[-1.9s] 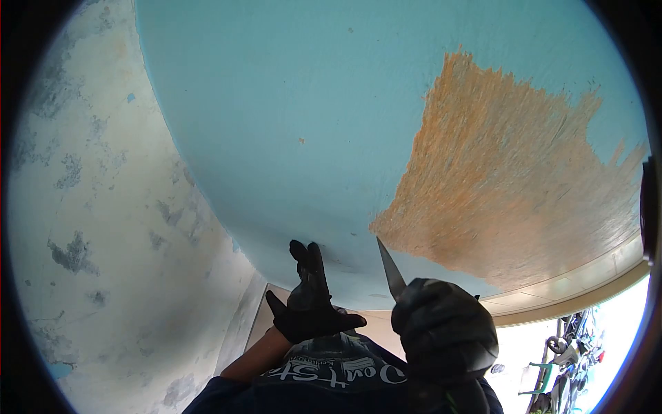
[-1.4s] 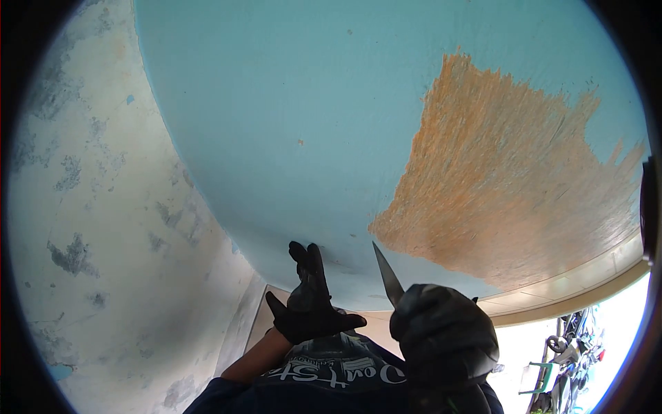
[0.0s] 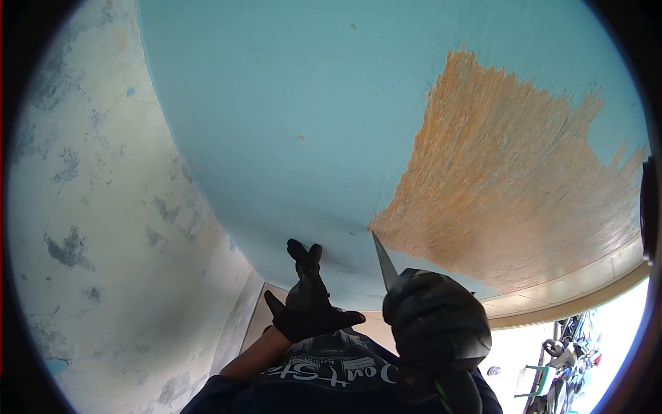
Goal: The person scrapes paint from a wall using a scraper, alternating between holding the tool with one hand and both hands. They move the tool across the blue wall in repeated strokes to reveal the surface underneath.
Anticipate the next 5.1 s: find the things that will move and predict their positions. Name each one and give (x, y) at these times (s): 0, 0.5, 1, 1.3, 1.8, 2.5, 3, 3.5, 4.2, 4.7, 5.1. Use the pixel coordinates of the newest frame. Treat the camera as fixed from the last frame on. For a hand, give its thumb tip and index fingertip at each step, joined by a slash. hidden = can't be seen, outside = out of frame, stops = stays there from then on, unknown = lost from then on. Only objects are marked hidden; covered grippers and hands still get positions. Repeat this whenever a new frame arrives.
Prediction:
wide metal scraper with green and black handle: (393, 282) (386, 277) (385, 278) (393, 290) (404, 286) (374, 302) (404, 313) (385, 303) (379, 290) stops
left hand: (360, 320)/(307, 246) (361, 321)/(310, 246) (364, 319)/(299, 244) (360, 316)/(301, 247) (361, 319)/(302, 246) (352, 326)/(354, 281) (392, 288)/(400, 277) (374, 319)/(385, 290) (365, 305)/(377, 282) (365, 305)/(375, 285) (362, 306)/(370, 287)
right hand: (415, 372)/(425, 365) (399, 354)/(409, 343) (417, 372)/(416, 357) (419, 376)/(412, 360) (428, 324)/(426, 335) (439, 370)/(464, 344) (474, 306)/(457, 272) (457, 268)/(439, 290) (450, 272)/(430, 285) (446, 274)/(428, 287) (445, 270)/(428, 285)

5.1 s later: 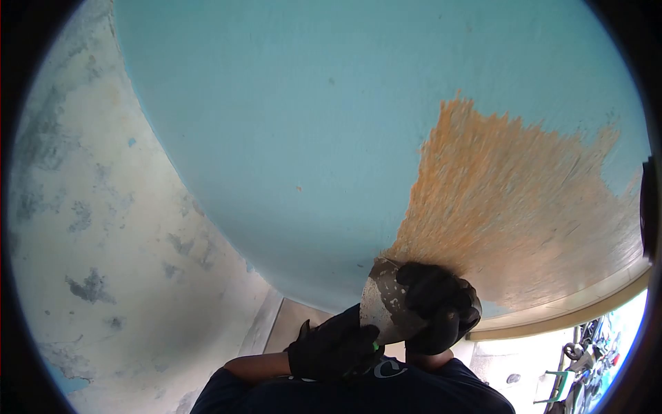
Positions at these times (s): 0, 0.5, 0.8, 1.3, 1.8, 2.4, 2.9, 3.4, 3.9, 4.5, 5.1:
wide metal scraper with green and black handle: (384, 320) (385, 321) (381, 322) (377, 322) (377, 321) (381, 327) (381, 325) (380, 324) (378, 326) (380, 342) (387, 356)
left hand: (371, 333)/(381, 313) (370, 329)/(380, 314) (368, 334)/(378, 322) (357, 339)/(366, 322) (360, 350)/(365, 324) (366, 340)/(368, 325) (367, 345)/(370, 326) (360, 340)/(363, 324) (354, 349)/(360, 328) (373, 356)/(376, 335) (382, 376)/(383, 362)
right hand: (445, 310)/(431, 319) (445, 313)/(434, 320) (435, 311)/(431, 323) (431, 314)/(428, 324) (429, 312)/(429, 322) (436, 316)/(430, 323) (428, 313)/(430, 324) (427, 314)/(429, 319) (428, 322)/(423, 327) (427, 344)/(423, 326) (417, 341)/(420, 323)

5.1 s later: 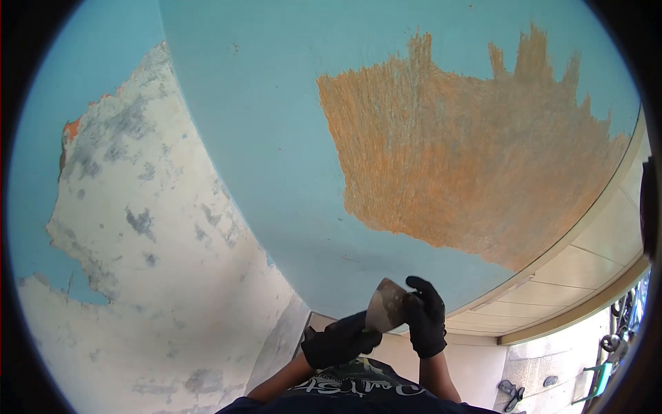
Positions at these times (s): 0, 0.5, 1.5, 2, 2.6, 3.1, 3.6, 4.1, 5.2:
wide metal scraper with green and black handle: (381, 316) (338, 263) (439, 352) (384, 363) (366, 271) (365, 261) (365, 260) (363, 252) (369, 254)
left hand: (375, 335)/(378, 323) (346, 279)/(359, 275) (411, 349)/(409, 345) (360, 319)/(367, 321) (322, 281)/(327, 237) (348, 235)/(353, 233) (345, 217)/(350, 227) (347, 207)/(351, 215) (349, 205)/(354, 217)
right hand: (407, 300)/(409, 283) (426, 347)/(422, 334) (460, 361)/(471, 347) (416, 371)/(406, 338) (362, 313)/(368, 301) (343, 291)/(350, 273) (323, 313)/(341, 288) (318, 306)/(340, 282) (330, 309)/(346, 287)

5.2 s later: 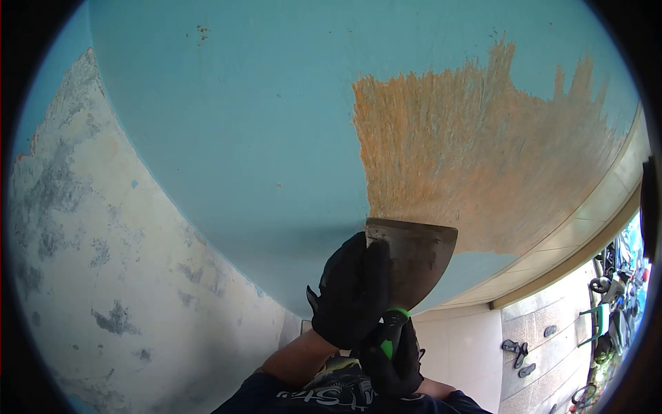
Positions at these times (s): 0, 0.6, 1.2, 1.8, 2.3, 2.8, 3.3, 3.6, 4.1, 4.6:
wide metal scraper with green and black handle: (404, 287) (405, 287) (404, 286) (403, 288) (409, 272) (409, 285) (409, 279) (409, 283) (408, 281) (400, 289)
left hand: (382, 243)/(385, 253) (378, 246)/(382, 254) (378, 238)/(383, 250) (378, 242)/(383, 251) (382, 228)/(384, 237) (383, 264)/(386, 263) (381, 257)/(384, 255) (384, 259)/(385, 261) (382, 257)/(382, 258) (378, 269)/(373, 267)
right hand: (367, 349)/(377, 321) (375, 347)/(381, 315) (371, 346)/(378, 315) (375, 345)/(383, 312) (376, 341)/(385, 306) (377, 348)/(387, 315) (374, 347)/(386, 309) (375, 346)/(387, 312) (369, 348)/(383, 311) (363, 352)/(373, 320)

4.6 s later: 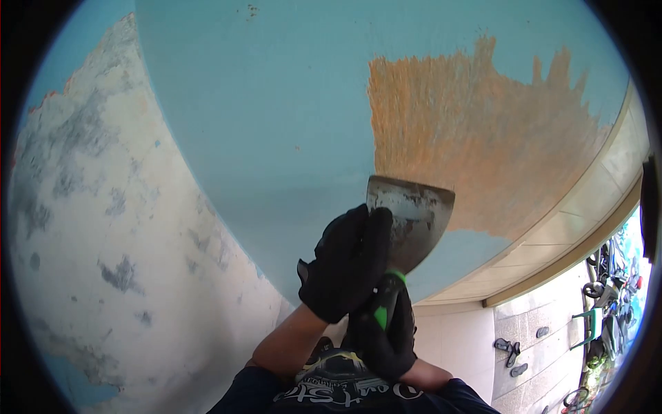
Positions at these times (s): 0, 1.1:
wide metal scraper with green and black handle: (402, 249) (381, 268)
left hand: (383, 227)/(377, 228) (384, 323)/(370, 284)
right hand: (367, 314)/(376, 284) (399, 256)/(386, 243)

